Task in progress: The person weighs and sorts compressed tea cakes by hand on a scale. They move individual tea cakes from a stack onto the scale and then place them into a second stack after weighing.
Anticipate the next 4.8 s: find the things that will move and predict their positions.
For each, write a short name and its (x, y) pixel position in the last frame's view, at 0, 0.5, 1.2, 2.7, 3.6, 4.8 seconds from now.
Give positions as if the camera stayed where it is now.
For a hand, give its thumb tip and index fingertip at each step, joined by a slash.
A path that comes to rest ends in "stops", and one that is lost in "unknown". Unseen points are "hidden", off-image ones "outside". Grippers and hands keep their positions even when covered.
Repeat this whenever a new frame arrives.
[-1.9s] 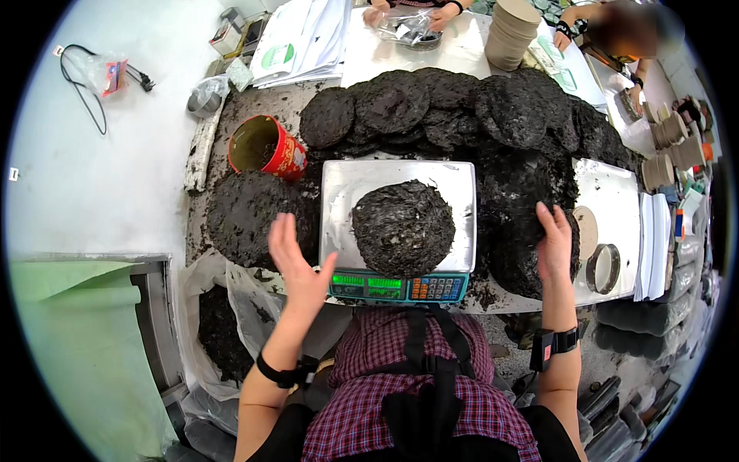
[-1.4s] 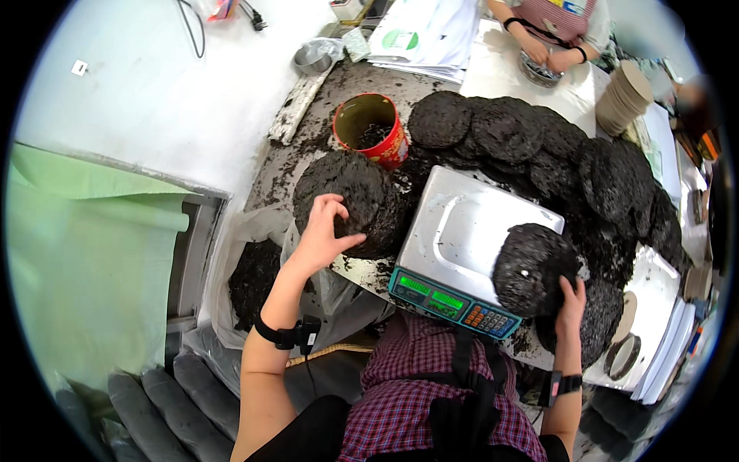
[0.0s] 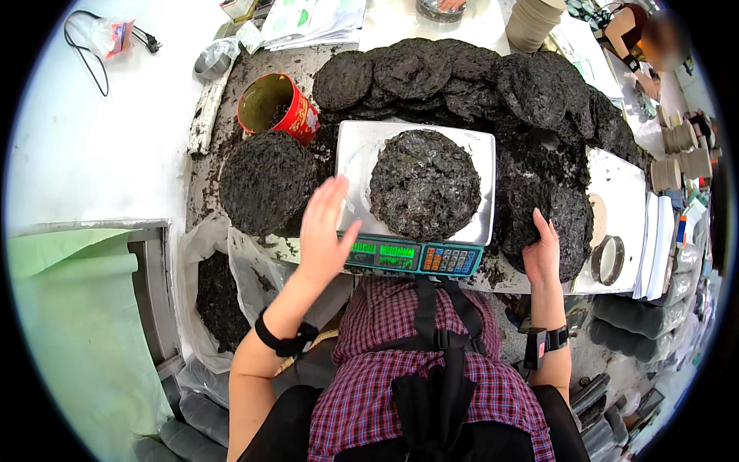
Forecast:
dark round tea cake: (522, 208) (519, 189) (510, 105) hidden hidden hidden
dark round tea cake: (424, 185) (454, 190) (458, 194) (402, 172) (400, 179) (468, 88)
left hand: (354, 222)/(345, 180) (431, 219)/(437, 188) (460, 230)/(475, 206) (349, 196)/(334, 164) (368, 204)/(357, 179) (347, 180)/(340, 179)
right hand: (537, 213)/(534, 205) (530, 189)/(532, 184) (516, 125)/(519, 118) (511, 169)/(508, 161) (420, 170)/(438, 160) (494, 100)/(513, 106)

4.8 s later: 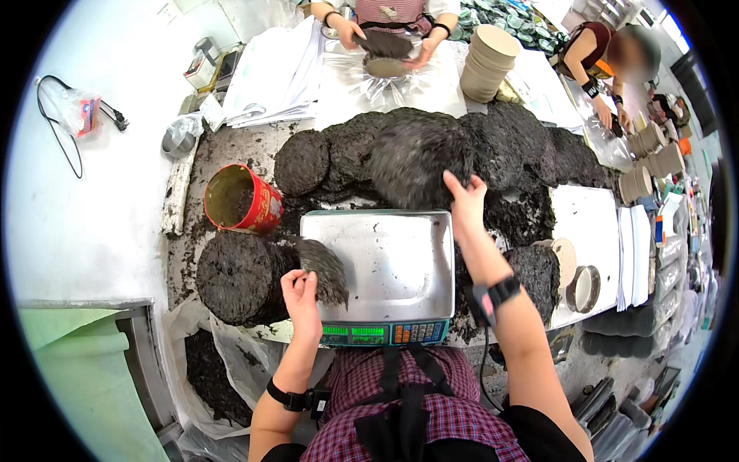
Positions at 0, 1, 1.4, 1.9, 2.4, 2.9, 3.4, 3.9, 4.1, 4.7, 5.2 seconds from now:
dark round tea cake: (421, 162) (423, 139) stops
thin dark tea cake piece: (322, 271) (424, 294) (450, 264) hidden hidden hidden hidden hidden hidden hidden hidden
dark round tea cake: (238, 276) (243, 279) (383, 268) (383, 271) (386, 265) (380, 271) (381, 270) (381, 270) (408, 272) (399, 263) (399, 263)
left hand: (313, 274)/(306, 272) (209, 284)/(196, 279) (381, 324)/(378, 292) (297, 305)/(290, 287) (385, 299)/(380, 281) (347, 283)/(330, 265) (347, 284)/(328, 263) (331, 274)/(323, 259) (357, 282)/(347, 264) (412, 301)/(405, 266) (306, 367)/(288, 350)
right hand: (446, 176)/(467, 173) (438, 299)/(445, 295) (466, 271)/(472, 260) (464, 284)/(467, 277) (426, 283)/(436, 277) (459, 231)/(474, 228) (438, 250)/(442, 240) (437, 282)/(439, 273) (454, 285)/(448, 280) (553, 272)/(556, 267) (475, 233)/(476, 230)

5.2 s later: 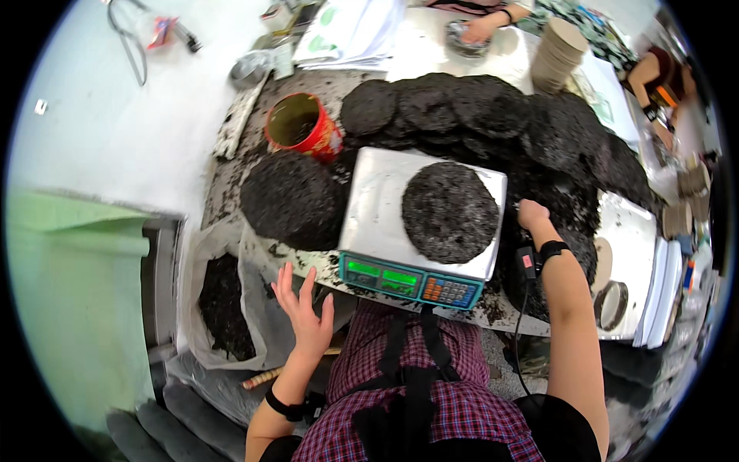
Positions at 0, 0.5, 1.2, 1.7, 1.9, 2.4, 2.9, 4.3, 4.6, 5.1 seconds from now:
dark round tea cake: (449, 211) (449, 211) (489, 216) (630, 171) stops
dark round tea cake: (288, 195) (288, 195) (288, 195) (288, 195) (288, 195) (281, 198) (288, 182) (435, 213) (437, 214) (444, 220)
left hand: (328, 297)/(315, 271) (304, 321)/(295, 300) (440, 250)/(440, 214) (471, 245)/(471, 209) (382, 227)/(370, 194) (255, 206)/(238, 209) (280, 217)/(258, 200) (429, 215)/(442, 190) (423, 210)/(429, 184) (267, 209)/(246, 210)
right hand: (522, 214)/(523, 213) (544, 199)/(549, 193) (520, 242)/(524, 239) (638, 192)/(634, 192) (625, 177)/(621, 179) (612, 278)/(616, 273) (532, 304)/(577, 275) (459, 214)/(463, 213) (562, 252)/(547, 248) (474, 231)/(490, 222)

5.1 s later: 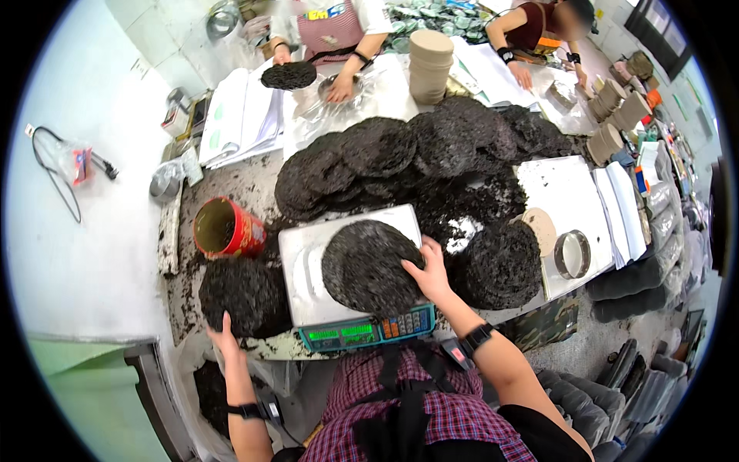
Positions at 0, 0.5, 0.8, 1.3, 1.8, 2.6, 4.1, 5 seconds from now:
dark round tea cake: (372, 267) (473, 131) stops
dark round tea cake: (239, 295) (239, 304) (231, 304) (368, 273) (370, 273) (383, 265) (367, 273) (368, 271)
thin dark tea cake piece: hidden hidden (493, 166) (426, 230) (400, 258) hidden hidden hidden
left hand: (223, 313)/(206, 318) (220, 319)/(204, 329) (212, 321)/(190, 324) (356, 305)/(336, 276) (308, 279)/(304, 260) (403, 289)/(394, 259) (364, 314)/(354, 288) (369, 287)/(360, 262)
right hand: (404, 264)/(416, 249) (508, 149)/(500, 150) (508, 171)/(499, 169) (445, 221)/(441, 215) (407, 259)/(405, 253) (439, 246)/(447, 251) (499, 292)/(504, 260) (388, 292)/(385, 278)

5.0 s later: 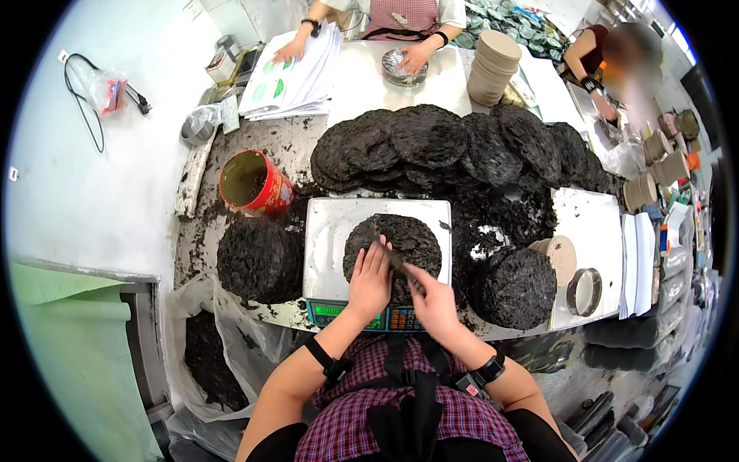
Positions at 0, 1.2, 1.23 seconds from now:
dark round tea cake: (393, 256) (538, 180) (549, 169)
left hand: (389, 273)/(387, 246) (237, 282)/(216, 288) (236, 280)/(216, 286)
right hand: (410, 283)/(411, 268) (561, 222)/(559, 219) (570, 210)/(567, 208)

